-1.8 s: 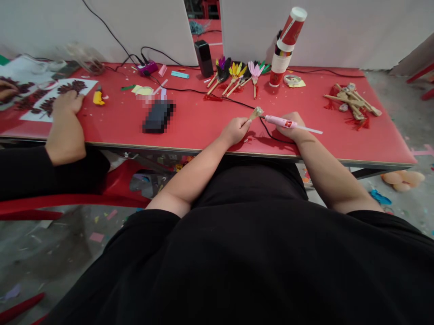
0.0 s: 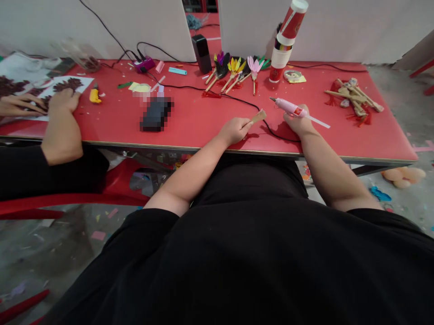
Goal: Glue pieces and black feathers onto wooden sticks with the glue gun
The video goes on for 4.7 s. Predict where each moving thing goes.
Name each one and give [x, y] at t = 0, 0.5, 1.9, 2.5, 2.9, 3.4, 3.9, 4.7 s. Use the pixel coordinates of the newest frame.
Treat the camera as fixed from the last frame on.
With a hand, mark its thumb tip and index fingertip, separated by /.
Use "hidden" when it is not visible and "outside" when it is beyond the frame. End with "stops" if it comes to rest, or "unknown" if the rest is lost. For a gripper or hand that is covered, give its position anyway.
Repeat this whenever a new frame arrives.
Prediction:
pink hot glue gun: [293, 109] [283, 106] [282, 109] [278, 103] [275, 102] [277, 101] [278, 103] [280, 103]
wooden stick with red tassel: [252, 121] [251, 107] stops
small dark metal blade: hidden hidden hidden [304, 68] [292, 71] [284, 81] [285, 79] [297, 76]
left hand: [253, 124]/[244, 133] [245, 111]/[250, 114] [287, 110]/[282, 118] [285, 97]/[277, 113] [280, 96]/[270, 112] [283, 93]/[276, 113] [285, 100]/[279, 114] [285, 99]/[279, 116]
right hand: [279, 112]/[279, 112] [282, 115]/[285, 111] [289, 82]/[295, 77] [297, 67]/[308, 67] [287, 72]/[291, 76] [284, 82]/[286, 84] [284, 81]/[285, 84] [295, 75]/[302, 76]

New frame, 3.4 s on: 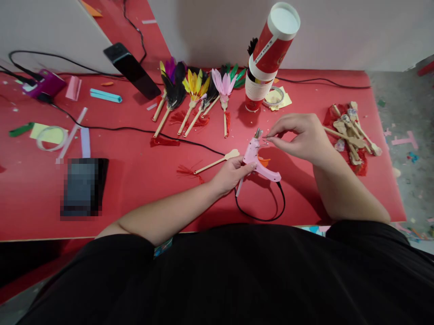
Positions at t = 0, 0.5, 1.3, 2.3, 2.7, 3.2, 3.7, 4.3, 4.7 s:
pink hot glue gun: [256, 160] [256, 160] [259, 163] [260, 169] stops
small dark metal blade: [264, 137] [264, 138] [284, 101] [290, 83] [281, 92] [282, 89] [287, 87] [289, 91] [285, 95]
left hand: [261, 162]/[256, 168] [265, 169]/[259, 169] [264, 169]/[259, 173] [265, 178]/[261, 176] [266, 179]/[261, 177] [266, 179]/[262, 176] [266, 180]/[260, 170] stops
right hand: [263, 140]/[266, 142] [263, 141]/[264, 146] [281, 99]/[291, 101] [285, 85]/[296, 83] [279, 94]/[280, 92] [281, 90]/[283, 87] [286, 88]/[289, 86] [287, 93]/[293, 84] [278, 93]/[290, 87]

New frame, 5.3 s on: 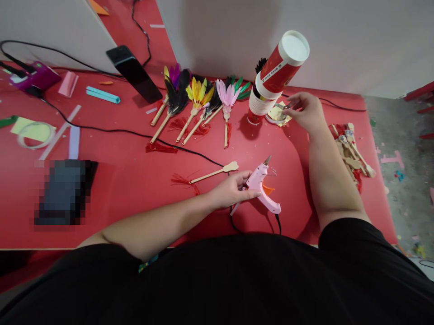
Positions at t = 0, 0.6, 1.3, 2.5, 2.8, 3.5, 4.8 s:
right hand: [283, 113]/[285, 104] [283, 113]/[286, 103] [282, 121]/[286, 111] [298, 100]/[287, 114] [287, 104]/[287, 117] [293, 91]/[288, 108] [279, 127]/[285, 120]

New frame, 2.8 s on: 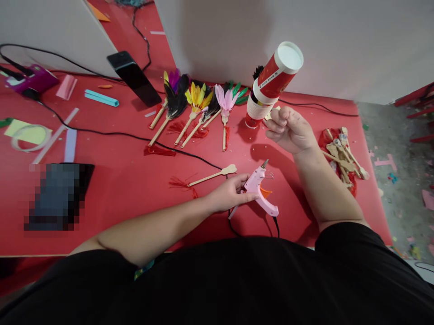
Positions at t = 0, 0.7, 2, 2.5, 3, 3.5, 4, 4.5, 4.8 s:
right hand: [283, 110]/[283, 121] [288, 97]/[285, 113] [276, 131]/[282, 124] [284, 126]/[286, 124] [281, 125]/[283, 121] [281, 123]/[279, 123] [280, 123]/[279, 123] [280, 124]/[279, 122] [278, 123]/[278, 119]

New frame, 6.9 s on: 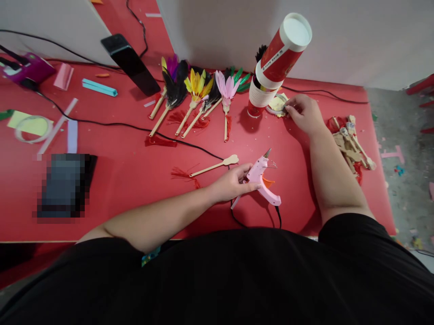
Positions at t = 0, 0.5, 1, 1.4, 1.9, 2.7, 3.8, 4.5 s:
small dark metal blade: [285, 107] [287, 115] [274, 132] [256, 145] [255, 142] [253, 146] [256, 147] [249, 138]
left hand: [263, 189]/[257, 178] [258, 185]/[254, 176] [259, 164]/[257, 147] [261, 151]/[254, 146] [257, 147]/[249, 146] [256, 151]/[244, 150] [258, 154]/[247, 154] [249, 141]/[237, 142]
right hand: [281, 107]/[284, 108] [282, 111]/[285, 107] [272, 128]/[272, 124] [256, 149]/[260, 139] [253, 149]/[260, 140] [258, 149]/[261, 145] [249, 156]/[258, 147] [251, 150]/[263, 145]

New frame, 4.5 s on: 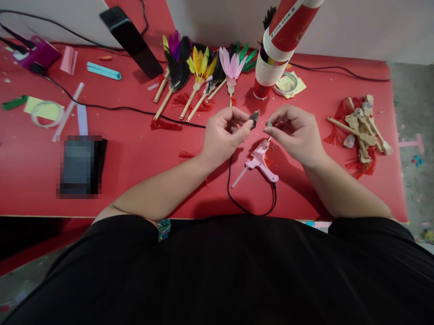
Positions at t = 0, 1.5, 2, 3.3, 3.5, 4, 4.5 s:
small dark metal blade: [254, 118] [261, 127] [262, 131] [262, 133] [260, 136] [266, 140] [251, 114]
left hand: [255, 122]/[242, 124] [264, 128]/[251, 131] [266, 136]/[256, 137] [257, 137]/[254, 139] [257, 140]/[252, 140] [263, 139]/[260, 140] [245, 118]/[248, 116]
right hand: [256, 129]/[269, 126] [268, 117]/[273, 118] [258, 136]/[261, 133] [265, 135]/[263, 135] [276, 118]/[277, 117] [298, 70]/[294, 73] [302, 76]/[296, 75]

